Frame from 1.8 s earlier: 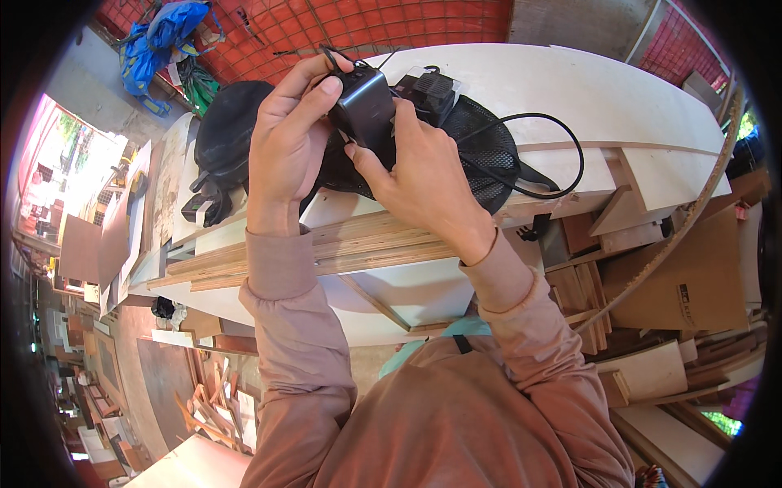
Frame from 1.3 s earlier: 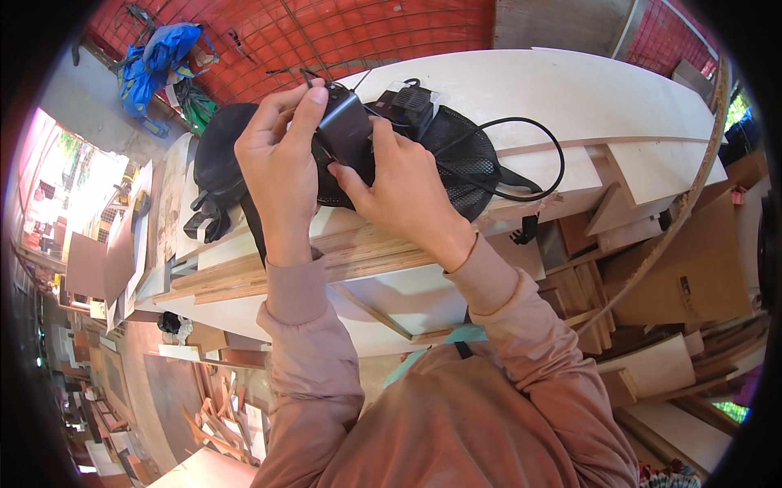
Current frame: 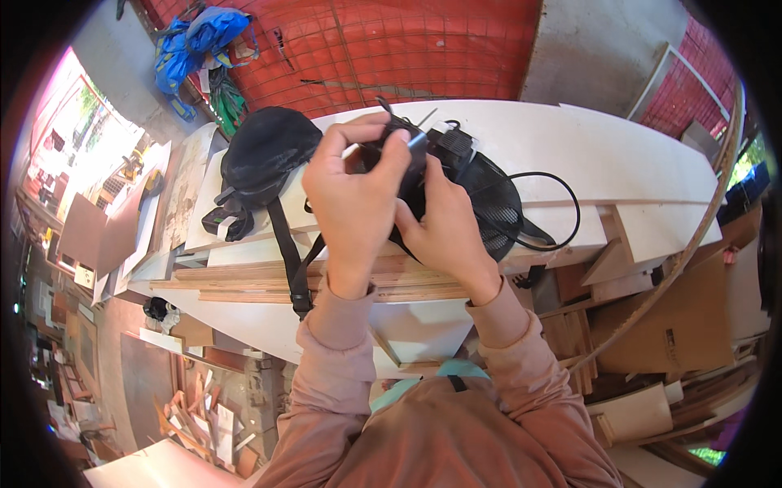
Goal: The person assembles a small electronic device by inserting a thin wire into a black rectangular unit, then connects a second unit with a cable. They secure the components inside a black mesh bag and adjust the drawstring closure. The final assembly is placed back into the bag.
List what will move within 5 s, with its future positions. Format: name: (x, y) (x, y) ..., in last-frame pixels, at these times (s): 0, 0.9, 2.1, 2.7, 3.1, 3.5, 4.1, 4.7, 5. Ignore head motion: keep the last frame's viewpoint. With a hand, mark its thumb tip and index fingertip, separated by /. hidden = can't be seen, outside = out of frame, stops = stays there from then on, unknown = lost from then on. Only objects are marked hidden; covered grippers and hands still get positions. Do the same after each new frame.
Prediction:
thin black cable: (385, 105) (401, 114) (399, 100) (397, 99) (399, 98) (400, 96) (398, 98) stops
left hand: (400, 134)/(383, 130) (419, 158)/(397, 141) (400, 153)/(393, 133) (401, 154)/(395, 134) (401, 154)/(394, 133) (418, 167)/(394, 133) (423, 167)/(399, 137) stops
right hand: (387, 204)/(415, 163) (398, 211)/(414, 167) (409, 145)/(417, 133) (411, 145)/(415, 134) (413, 145)/(415, 133) (416, 137)/(415, 126) (416, 143)/(419, 128) (419, 144)/(424, 128) (414, 144)/(418, 132)

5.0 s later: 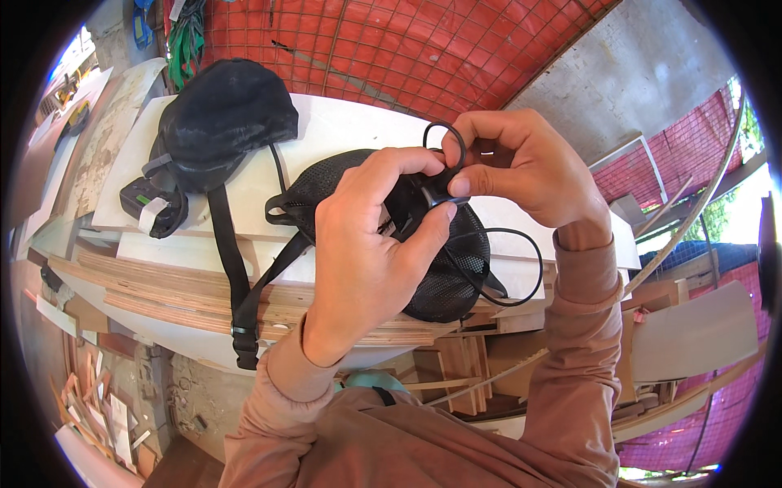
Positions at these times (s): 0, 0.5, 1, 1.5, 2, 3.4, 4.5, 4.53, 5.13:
dark rectangular power bank: (419, 198) (416, 198) (414, 196) (406, 190) (404, 187) (371, 185) (393, 191) (393, 191) (398, 209)
black mesh bag: (440, 264) (440, 264) (440, 264) (440, 264) (440, 264) (440, 264) (423, 256) stops
thin black cable: (440, 123) (438, 128) (440, 125) (428, 121) (420, 117) (414, 132) (446, 130) (446, 130) hidden
left hand: (439, 210)/(431, 169) (441, 209)/(433, 171) (439, 209)/(427, 170) (441, 205)/(412, 158) (433, 203)/(407, 156) (398, 231)/(358, 158) (325, 213)/(329, 197) (325, 209)/(328, 195) (339, 202)/(337, 183)
right hand: (447, 187)/(451, 172) (447, 191)/(451, 174) (446, 186)/(451, 172) (440, 186)/(444, 168) (430, 180)/(432, 160) (493, 212)/(489, 177) (488, 188)/(458, 120) (493, 181)/(467, 103) (453, 225)/(418, 176)

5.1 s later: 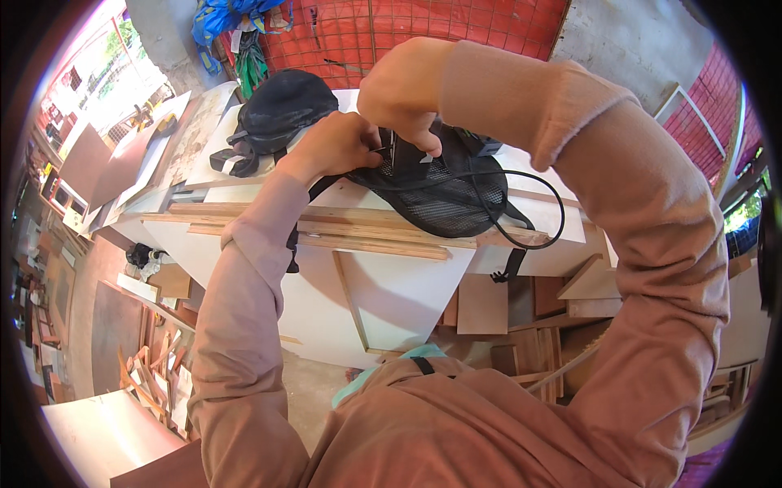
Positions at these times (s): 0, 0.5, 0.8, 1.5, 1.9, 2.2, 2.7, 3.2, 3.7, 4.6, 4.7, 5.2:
dark rectangular power bank: (409, 149) (425, 139) (436, 109) (440, 104) (434, 135) (425, 139) (399, 137) (367, 140) (380, 124) (376, 92) (372, 84) (432, 78)
black vented unit with green sticker: (484, 142) (484, 142) (484, 142) (484, 142) (484, 142) (484, 142) (484, 142) (474, 132) (505, 120) (549, 115) (559, 114) (533, 133)
black mesh bag: (437, 183) (441, 188) (435, 184) (461, 170) stops
thin black cable: hidden hidden hidden hidden hidden hidden (478, 74) (459, 91) (459, 65) (502, 15) (514, 25) (538, 59)
left hand: (373, 157)/(372, 145) (385, 150)/(381, 140) (384, 146)/(378, 135) (439, 133)/(441, 122) (392, 188)/(432, 109) (434, 179)/(427, 134) (412, 169)/(397, 125) (379, 164)/(376, 142) (366, 143)/(390, 133) (414, 130)/(378, 89) (398, 119)/(378, 88) (439, 82)/(435, 77)
right hand: (443, 146)/(413, 117) (469, 154)/(468, 116) (470, 129)/(467, 84) (477, 128)/(477, 89) (481, 159)/(462, 100) (480, 161)/(432, 97) (520, 121)/(520, 88) (486, 164)/(458, 111) (495, 152)/(496, 90) (518, 149)/(543, 81) (532, 145)/(555, 80) (521, 144)/(534, 111)

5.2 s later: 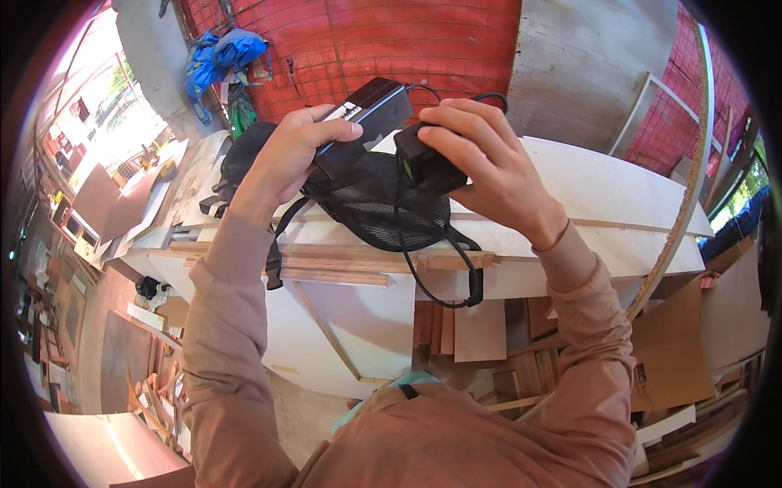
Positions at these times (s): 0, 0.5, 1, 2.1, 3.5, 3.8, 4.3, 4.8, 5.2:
dark rectangular power bank: (363, 122) (353, 98) (326, 118) (358, 122) (320, 174) (323, 189) (350, 189) (372, 96) (415, 102)
black vented unit with green sticker: (430, 159) (465, 146) (453, 130) (458, 125) (532, 103) (541, 110) (595, 83) (576, 45) (512, 94)
thin black cable: (424, 87) (435, 27) (399, 35) (375, 51) (393, 73) (404, 80) (465, 74) (459, 15) (447, 7)
left hand: (355, 128)/(362, 122) (361, 141)/(342, 77) (381, 131)/(330, 84) (404, 161)/(385, 124) (280, 200)/(371, 156) (301, 221)/(380, 171) (323, 237)/(372, 186) (386, 90)/(394, 104) (441, 116)/(431, 96)
right hand: (438, 170)/(424, 137) (445, 176)/(469, 114) (428, 171)/(452, 104) (448, 138)/(428, 109) (511, 93)/(507, 113) (522, 93)/(516, 116) (561, 58)/(574, 90) (542, 38)/(582, 64) (480, 83)/(507, 84)

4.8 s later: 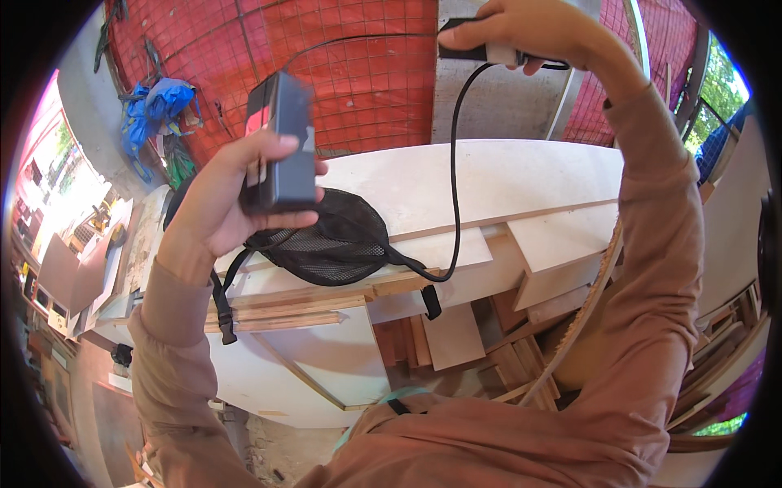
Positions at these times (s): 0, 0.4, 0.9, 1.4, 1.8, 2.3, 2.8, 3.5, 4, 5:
dark rectangular power bank: (280, 142) (326, 136) (329, 169) (318, 170) (299, 188) (278, 227) (267, 242) (265, 194) (300, 216) (302, 229)
black vented unit with green sticker: (480, 40) (417, 109) (396, 140) (375, 149) (331, 155) (346, 150) (417, 118) (394, 170) (364, 168) (325, 189)
thin black cable: (354, 37) (343, 30) (334, 59) (320, 66) (278, 95) (296, 125) (343, 173) (338, 269) (286, 300) (260, 297)
left hand: (289, 134)/(305, 143) (353, 145)/(343, 125) (350, 177)/(322, 149) (343, 177)/(311, 150) (291, 185)/(297, 167) (255, 200)/(284, 196) (242, 249)/(271, 214) (247, 142)/(279, 160) (313, 166)/(325, 175) (295, 148)/(327, 184)
right hand: (445, 41)/(495, 57) (383, 105)/(416, 97) (363, 145)/(401, 116) (346, 172)/(380, 126) (320, 190)/(343, 138) (366, 165)/(328, 131) (445, 125)/(400, 100) (439, 156)/(350, 162) (380, 177)/(321, 148) (352, 194)/(303, 164)

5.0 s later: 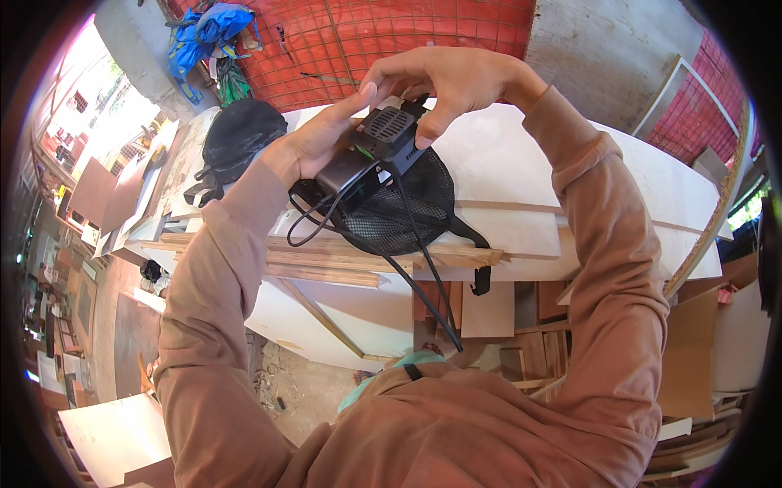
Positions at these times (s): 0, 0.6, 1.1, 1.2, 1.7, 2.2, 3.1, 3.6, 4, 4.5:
dark rectangular power bank: (357, 171) (346, 175) (353, 166) (353, 167) (360, 161) (360, 175) (360, 162) (362, 158) (368, 151) (334, 108)
black vented unit with green sticker: (391, 132) (356, 127) (338, 125) (338, 123) (339, 110) (352, 120) (355, 102) (319, 126) (361, 100) (455, 73)
thin black cable: (295, 242) (283, 240) (289, 246) (287, 242) (301, 239) (311, 249) (334, 246) (344, 240) (384, 186) (394, 168)
left hand: (360, 79)/(393, 124) (336, 90)/(383, 115) (312, 93)/(370, 115) (310, 94)/(378, 119) (312, 85)/(384, 112) (331, 88)/(384, 108) (326, 85)/(383, 98) (309, 96)/(359, 99) (339, 103)/(368, 102) (305, 91)/(332, 90)
right hand: (422, 143)/(368, 99) (372, 158)/(400, 101) (391, 167)/(402, 163) (395, 155)/(406, 149) (388, 145)/(384, 112) (350, 155)/(376, 96) (345, 137)/(376, 74) (315, 157)/(345, 91) (355, 132)/(377, 70) (455, 109)/(479, 36)

